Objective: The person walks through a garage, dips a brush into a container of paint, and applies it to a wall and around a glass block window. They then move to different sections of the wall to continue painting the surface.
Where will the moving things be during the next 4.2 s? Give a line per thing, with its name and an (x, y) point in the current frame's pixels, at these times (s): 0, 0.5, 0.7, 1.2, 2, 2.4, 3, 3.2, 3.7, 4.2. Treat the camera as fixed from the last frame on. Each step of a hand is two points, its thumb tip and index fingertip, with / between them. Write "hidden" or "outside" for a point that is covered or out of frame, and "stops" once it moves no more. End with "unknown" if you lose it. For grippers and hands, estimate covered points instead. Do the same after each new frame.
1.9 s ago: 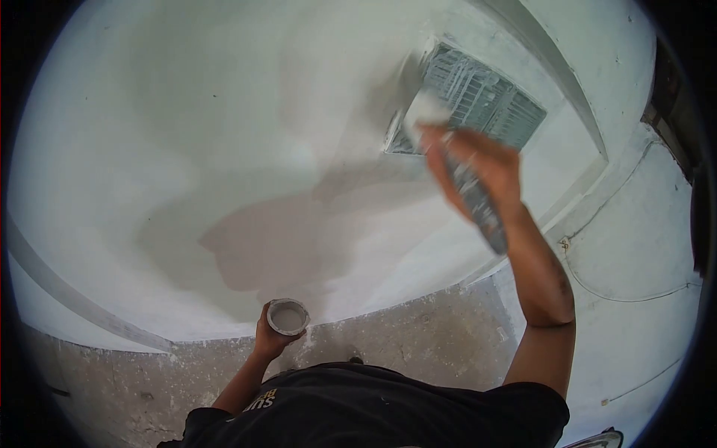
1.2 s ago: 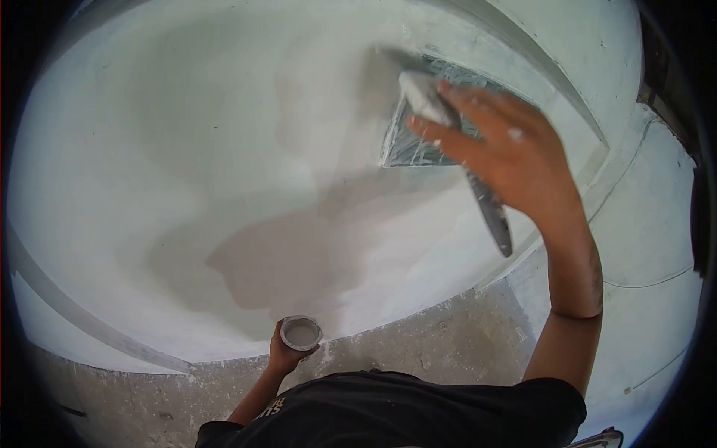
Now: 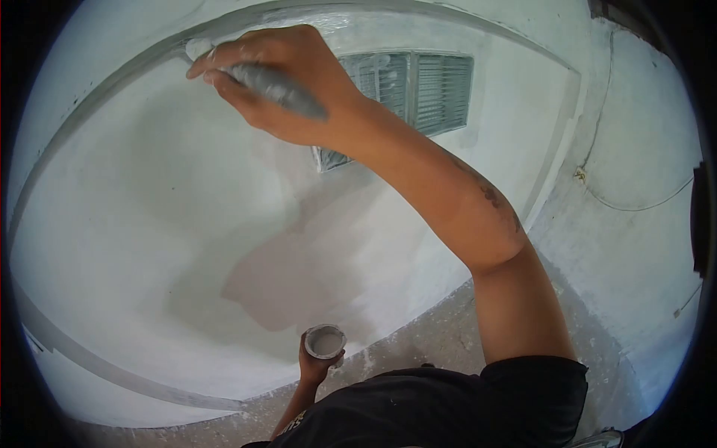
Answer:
small round paint container: (325, 343) (324, 342) (330, 341) (336, 346) (443, 281) (475, 250) (460, 241) (450, 238) (420, 280) (570, 287)
paintbrush with dark handle: (247, 75) (524, 64) (480, 49) (526, 31) (531, 9) (545, 53) (678, 271) hidden outside (508, 446)
left hand: (345, 352)/(321, 332) (345, 349)/(320, 335) (350, 349)/(324, 333) (356, 354)/(330, 336) (466, 294)/(434, 267) (493, 268)/(471, 235) (468, 257)/(460, 235) (458, 255)/(452, 233) (440, 280)/(457, 251) (566, 304)/(573, 286)
right hand: (220, 87)/(202, 81) (513, 56)/(510, 48) (465, 42)/(461, 36) (519, 24)/(513, 17) (518, 4)/outside (537, 50)/(531, 46) (668, 273)/(673, 271) unknown

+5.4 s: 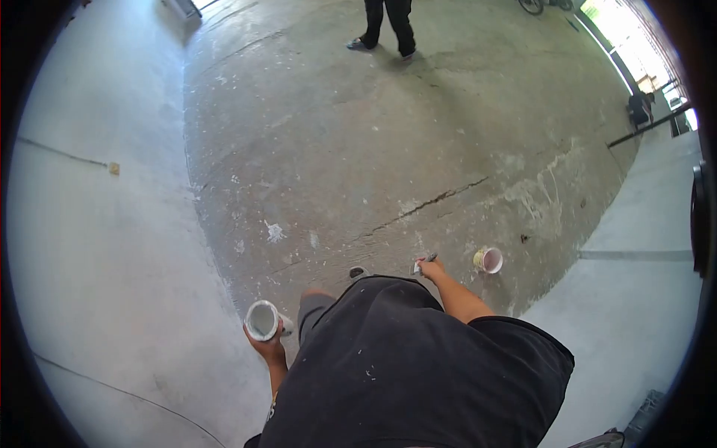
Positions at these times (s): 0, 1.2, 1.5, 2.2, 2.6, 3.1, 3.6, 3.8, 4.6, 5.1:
small round paint container: (263, 320) (289, 228) (315, 157) (381, 31) (381, 43) (313, 71) (218, 95) (189, 118) (170, 333) (172, 387)
paintbrush with dark handle: (423, 263) (425, 293) (446, 228) (487, 184) (489, 113) (371, 56) (204, 73) (172, 94) (137, 328) (148, 391)
left hand: (283, 323)/(255, 316) (302, 240)/(285, 220) (330, 172)/(314, 149) (396, 38)/(378, 26) (388, 46)/(368, 42) (327, 59)/(302, 66) (226, 82)/(210, 102) (191, 107)/(179, 131) (161, 312)/(172, 346) (162, 375)/(179, 400)
right hand: (417, 262)/(417, 262) (420, 289)/(420, 286) (442, 226)/(442, 223) (482, 180)/(481, 180) (484, 115)/(481, 115) (369, 56)/(367, 57) (207, 70)/(203, 76) (174, 92)/(171, 101) (138, 325)/(144, 332) (148, 393)/(156, 395)

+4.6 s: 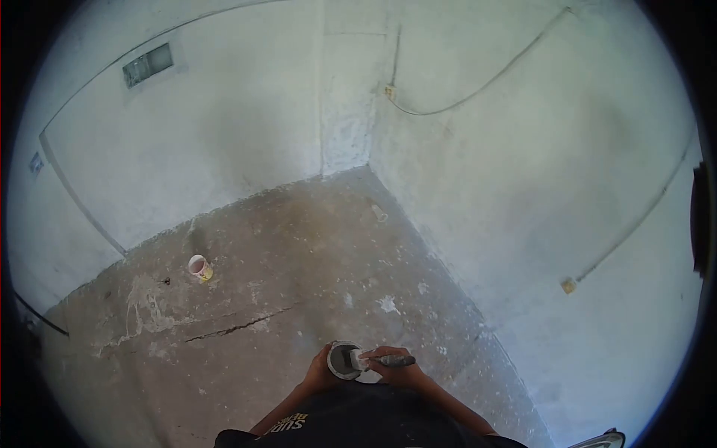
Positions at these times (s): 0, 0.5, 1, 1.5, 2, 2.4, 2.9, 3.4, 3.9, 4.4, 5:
small round paint container: (345, 361) (364, 293) (376, 196) (359, 154) (332, 105) (329, 105) (334, 102) (335, 106) (334, 108) (332, 105) (316, 109)
paintbrush with dark handle: (375, 360) (390, 276) (417, 184) (400, 145) (359, 96) (354, 96) (336, 77) (333, 99) (333, 100) (332, 99) (318, 102)
left hand: (358, 378)/(344, 347) (377, 302)/(358, 281) (390, 204)/(370, 189) (371, 159)/(350, 150) (343, 108)/(327, 101) (339, 107)/(324, 103) (344, 104)/(325, 100) (346, 106)/(325, 104) (344, 109)/(325, 107) (343, 107)/(327, 103) (327, 111)/(309, 106)
right hand: (370, 365)/(364, 358) (385, 277)/(379, 278) (417, 183)/(411, 183) (400, 144)/(395, 144) (362, 94)/(358, 95) (356, 95)/(353, 96) (340, 75)/(338, 75) (368, 33)/(370, 34) (369, 55)/(367, 54) (367, 61)/(365, 62) (344, 73)/(341, 72)

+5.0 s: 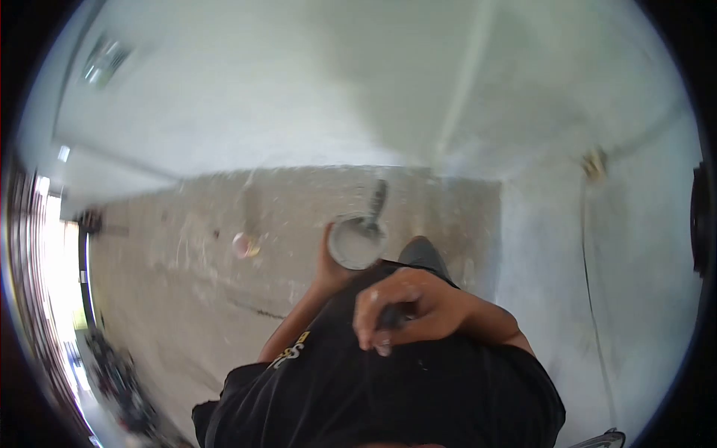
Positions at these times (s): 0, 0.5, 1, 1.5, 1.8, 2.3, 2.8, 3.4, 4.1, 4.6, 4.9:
small round paint container: (356, 242) (266, 243) (180, 307) (151, 327) (130, 311) (109, 277) (101, 254) (95, 252) (85, 229) (83, 236) (82, 238)
paintbrush with dark handle: (375, 208) (266, 213) (172, 292) (144, 317) (126, 303) (106, 270) (100, 246) (93, 245) (85, 223) (79, 230) (77, 231)
left hand: (378, 261)/(347, 220) (287, 250)/(254, 237) (187, 301)/(176, 306) (153, 319)/(148, 328) (132, 303)/(129, 311) (111, 271)/(108, 278) (102, 253)/(101, 253) (95, 249)/(95, 253) (86, 227)/(85, 229) (84, 234)/(83, 236) (83, 237)/(81, 238)
right hand: (383, 350)/(370, 346) (255, 238)/(251, 243) (140, 286)/(132, 300) (98, 299)/(95, 296) (82, 271)/(79, 270) (57, 231)/(57, 232) (53, 231)/(52, 231) (51, 229)/(50, 226) (58, 202)/(56, 204) (79, 232)/(80, 231) (77, 232)/(77, 232)

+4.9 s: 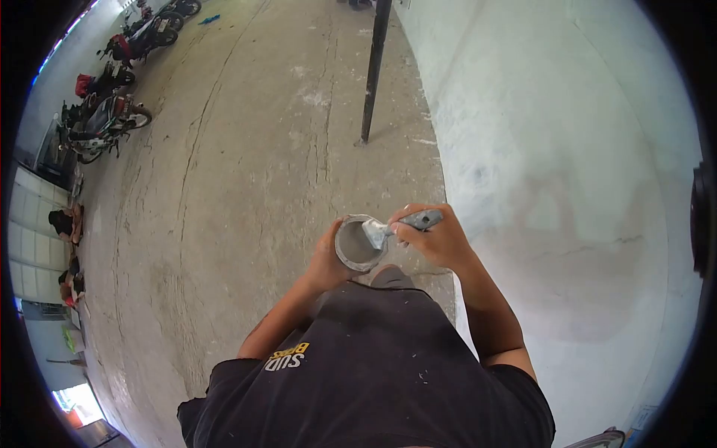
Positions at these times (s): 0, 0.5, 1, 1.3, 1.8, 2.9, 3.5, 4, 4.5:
small round paint container: (361, 243) (391, 131) (449, 97) (450, 98) (449, 97) (445, 145) (447, 166) (436, 181) (459, 189)
paintbrush with dark handle: (401, 225) (451, 116) (499, 98) (502, 105) (491, 116) (464, 168) (466, 202) (466, 192) (468, 205)
left hand: (372, 269)/(356, 220) (401, 152)/(388, 114) (453, 114)/(452, 87) (452, 114)/(455, 88) (445, 111)/(454, 91) (438, 157)/(451, 137) (441, 179)/(453, 157) (429, 194)/(447, 177) (455, 197)/(470, 179)
right hand: (397, 230)/(394, 227) (462, 112)/(458, 113) (503, 97)/(499, 96) (507, 105)/(503, 104) (491, 115)/(488, 113) (469, 170)/(465, 168) (468, 203)/(470, 203) (468, 193)/(475, 195) (558, 319)/(571, 325)

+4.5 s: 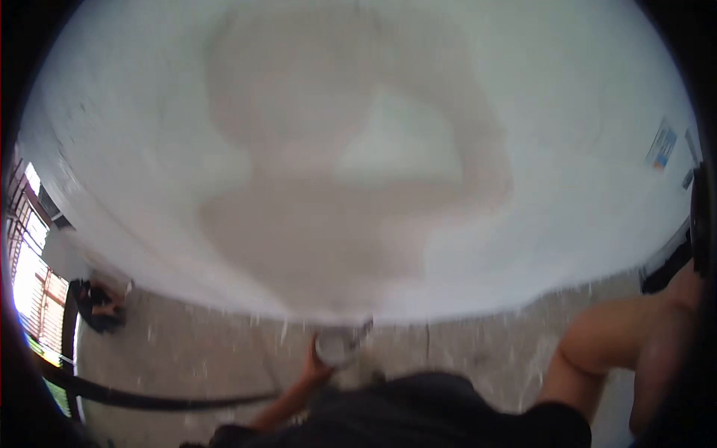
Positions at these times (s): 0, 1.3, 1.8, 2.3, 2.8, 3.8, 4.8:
small round paint container: (336, 346) (347, 444) (257, 403) (299, 370) (353, 364) (334, 371) (270, 354)
paintbrush with dark handle: (360, 335) (372, 434) (281, 403) (332, 368) (418, 364) (398, 356) (308, 350)
left hand: (347, 356)/(322, 326) outside/(360, 441) (271, 422)/(261, 391) (314, 388)/(295, 354) (370, 381)/(346, 347) (356, 380)/(325, 356) (286, 365)/(265, 341)
right hand: (661, 285)/(661, 238) outside (270, 406)/(274, 396) (321, 369)/(327, 361) (418, 368)/(413, 360) (407, 351)/(405, 345) (312, 357)/(312, 352)

